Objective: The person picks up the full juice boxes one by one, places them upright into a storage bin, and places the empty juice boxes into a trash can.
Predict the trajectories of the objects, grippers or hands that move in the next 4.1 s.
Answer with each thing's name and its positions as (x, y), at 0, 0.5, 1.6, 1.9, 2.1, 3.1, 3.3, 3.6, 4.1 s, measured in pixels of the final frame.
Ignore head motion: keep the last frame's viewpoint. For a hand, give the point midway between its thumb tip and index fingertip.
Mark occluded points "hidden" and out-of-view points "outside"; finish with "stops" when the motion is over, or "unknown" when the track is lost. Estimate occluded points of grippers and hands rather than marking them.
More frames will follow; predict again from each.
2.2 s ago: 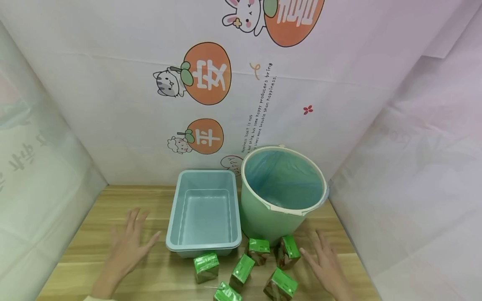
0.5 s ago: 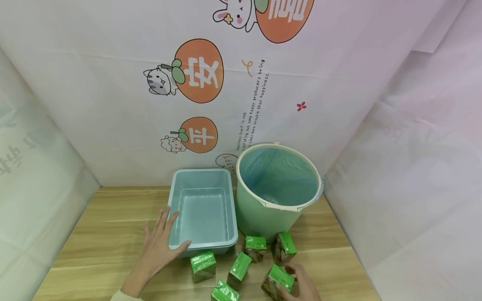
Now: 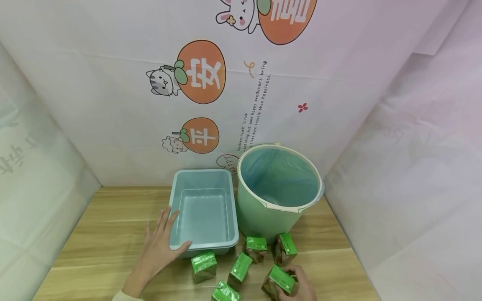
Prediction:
green juice box: (279, 283) (279, 283) (289, 260) (278, 248) (265, 242) (208, 222) (202, 222) (195, 225) (193, 231)
right hand: (284, 279) (284, 280) (296, 257) (285, 245) (272, 237) (214, 217) (207, 216) (200, 221) (196, 230)

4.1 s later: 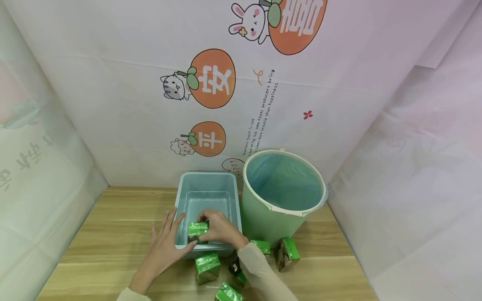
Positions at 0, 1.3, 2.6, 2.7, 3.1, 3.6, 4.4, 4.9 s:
right hand: (201, 230) (196, 238) (212, 228) (215, 229) (230, 232) (247, 244) (268, 258) (283, 258)

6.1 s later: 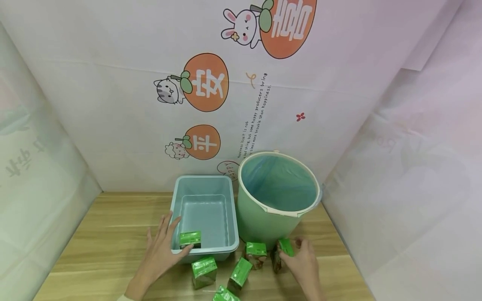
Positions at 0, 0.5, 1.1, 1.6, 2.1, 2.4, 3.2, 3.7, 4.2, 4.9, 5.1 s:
green juice box: (283, 253) (283, 252) (282, 250) (282, 250) (282, 250) (283, 251) (285, 256) (286, 255) (265, 248) (231, 226) (227, 223)
right hand: (293, 246) (289, 245) (288, 243) (288, 244) (288, 244) (288, 245) (292, 252) (290, 251) (272, 245) (238, 223) (232, 218)

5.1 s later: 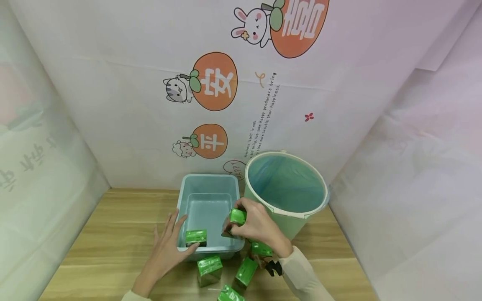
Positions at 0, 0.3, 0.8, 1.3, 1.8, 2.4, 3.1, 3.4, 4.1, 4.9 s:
green juice box: (234, 222) (228, 217) (220, 219) (219, 226) (218, 230) (218, 231) (218, 231) (222, 233) stops
right hand: (239, 218) (233, 214) (224, 216) (222, 223) (219, 230) (219, 231) (217, 230) (221, 227) (241, 229) (261, 244)

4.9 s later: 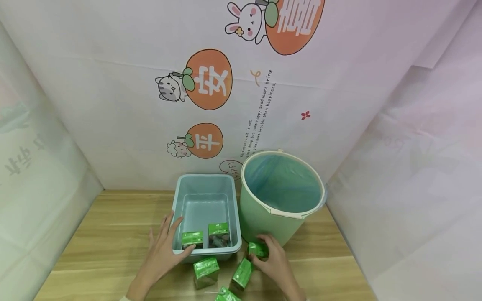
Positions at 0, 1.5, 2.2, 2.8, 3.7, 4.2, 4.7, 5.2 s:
green juice box: (257, 254) (257, 256) (262, 256) (265, 250) (253, 236) (251, 233) (232, 224) (209, 211)
right hand: (258, 246) (262, 254) (266, 253) (269, 246) (257, 232) (254, 229) (237, 219) (215, 206)

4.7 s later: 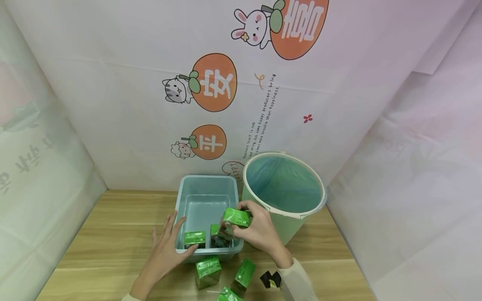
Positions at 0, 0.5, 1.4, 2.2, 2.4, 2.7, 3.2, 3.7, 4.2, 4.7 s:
green juice box: (235, 223) (213, 211) (195, 211) (193, 219) (192, 220) (193, 222) stops
right hand: (240, 218) (218, 206) (199, 205) (197, 215) (196, 217) (196, 219) (198, 221) (197, 224) (198, 214) (206, 216)

